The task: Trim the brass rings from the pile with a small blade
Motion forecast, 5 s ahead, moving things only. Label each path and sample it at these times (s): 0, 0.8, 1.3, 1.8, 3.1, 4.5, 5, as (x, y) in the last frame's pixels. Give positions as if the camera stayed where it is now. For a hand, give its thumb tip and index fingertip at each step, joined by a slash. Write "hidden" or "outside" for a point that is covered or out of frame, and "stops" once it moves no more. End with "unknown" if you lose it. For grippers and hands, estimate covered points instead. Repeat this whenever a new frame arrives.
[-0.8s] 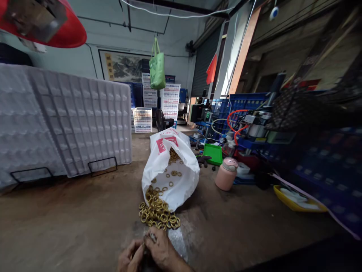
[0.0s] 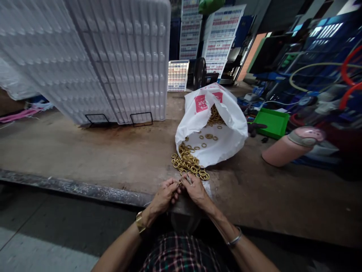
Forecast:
small trimming blade: (188, 178) (180, 185) (193, 174) (194, 173) (187, 180) (184, 181) (179, 188)
handful of brass rings: (178, 185) (175, 187) (172, 199) (170, 197) (177, 187) (175, 188) (174, 191)
left hand: (180, 182)/(180, 187) (177, 179)/(176, 185) (177, 185)/(178, 191) (173, 184)/(174, 188) (179, 185)/(178, 187) stops
right hand: (182, 178)/(182, 183) (186, 189)/(180, 185) (197, 180)/(193, 172) (199, 175)/(194, 171) (181, 180)/(181, 184) (179, 181)/(179, 186) (184, 194)/(179, 190)

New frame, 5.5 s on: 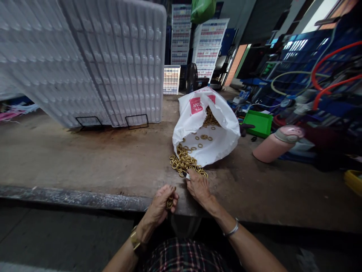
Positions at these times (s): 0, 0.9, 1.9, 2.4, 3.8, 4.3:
small trimming blade: (187, 176) (183, 175) (183, 180) (181, 181) (176, 188) (177, 190)
handful of brass rings: (170, 202) (166, 198) (169, 189) (171, 188) (170, 191) (171, 192)
left hand: (174, 188)/(174, 195) (173, 184)/(170, 183) (173, 184)/(173, 188) (174, 186)/(174, 190) (172, 185)/(171, 192) (172, 186)/(172, 193)
right hand: (190, 179)/(187, 176) (186, 178)/(182, 175) (175, 180)/(177, 190) (174, 181)/(175, 187) (180, 193)/(174, 193) (180, 194)/(174, 192)

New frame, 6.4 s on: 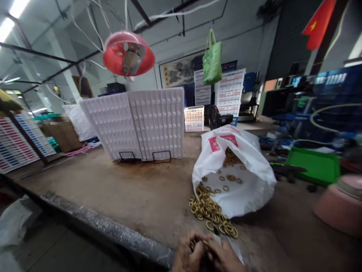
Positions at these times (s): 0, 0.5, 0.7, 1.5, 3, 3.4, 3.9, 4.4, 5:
small trimming blade: hidden (211, 241) (213, 234) (209, 236) (210, 238) (209, 240) (202, 251) (200, 244) (206, 238)
handful of brass rings: (196, 245) (192, 243) (201, 243) (196, 244) (195, 246) (196, 248) (194, 248) (192, 249) (189, 260)
left hand: (201, 244)/(206, 247) (204, 241)/(203, 249) (204, 239)/(204, 250) (199, 240)/(200, 245) (198, 241)/(198, 249) (198, 243)/(198, 253) (196, 242)/(196, 250) (194, 240)/(194, 250) (195, 244)/(196, 252)

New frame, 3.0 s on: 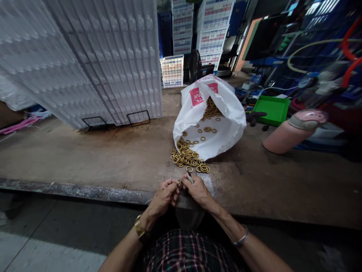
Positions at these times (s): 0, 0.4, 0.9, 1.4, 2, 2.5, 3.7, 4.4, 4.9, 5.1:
small trimming blade: (189, 178) (189, 179) (183, 186) (181, 182) (187, 178) (188, 178) (182, 182) (185, 179) stops
handful of brass rings: (178, 186) (178, 187) (177, 187) (175, 189) (173, 197) (171, 199) (172, 198) (170, 199) stops
right hand: (183, 179)/(181, 184) (182, 178)/(182, 184) (189, 190)/(182, 187) (189, 185)/(184, 182) (178, 179)/(182, 189) (180, 178)/(183, 189) (189, 186)/(185, 182) (177, 179)/(178, 188) stops

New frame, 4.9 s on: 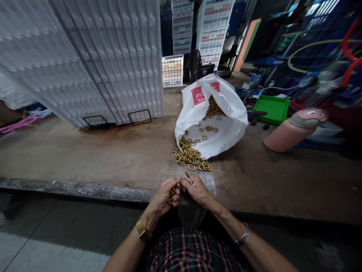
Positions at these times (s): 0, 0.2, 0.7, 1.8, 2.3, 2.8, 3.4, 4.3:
small trimming blade: (188, 178) (189, 178) (188, 178) (208, 167) (190, 171) (187, 174) (188, 174) (190, 177)
handful of brass rings: (172, 196) (173, 195) (171, 194) (172, 192) (172, 182) (174, 184) (173, 190) (176, 204)
left hand: (178, 179)/(179, 186) (178, 179)/(179, 186) (178, 181)/(179, 185) (179, 178)/(178, 179) (181, 179)/(185, 175) (180, 179)/(181, 183) (177, 179)/(179, 185) (182, 200)/(181, 209)
right hand: (180, 178)/(182, 188) (180, 179)/(182, 188) (181, 178)/(181, 188) (204, 166)/(201, 166) (182, 177)/(182, 176) (180, 175)/(182, 180) (181, 175)/(181, 181) (194, 182)/(189, 178)

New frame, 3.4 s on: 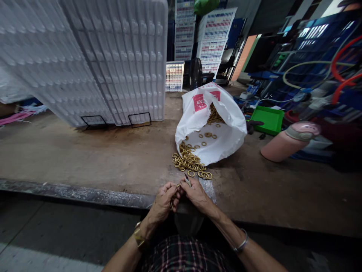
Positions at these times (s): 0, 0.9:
handful of brass rings: (173, 196) (176, 212)
left hand: (177, 186)/(178, 191) (182, 208)/(180, 217)
right hand: (181, 182)/(180, 188) (193, 188)/(188, 184)

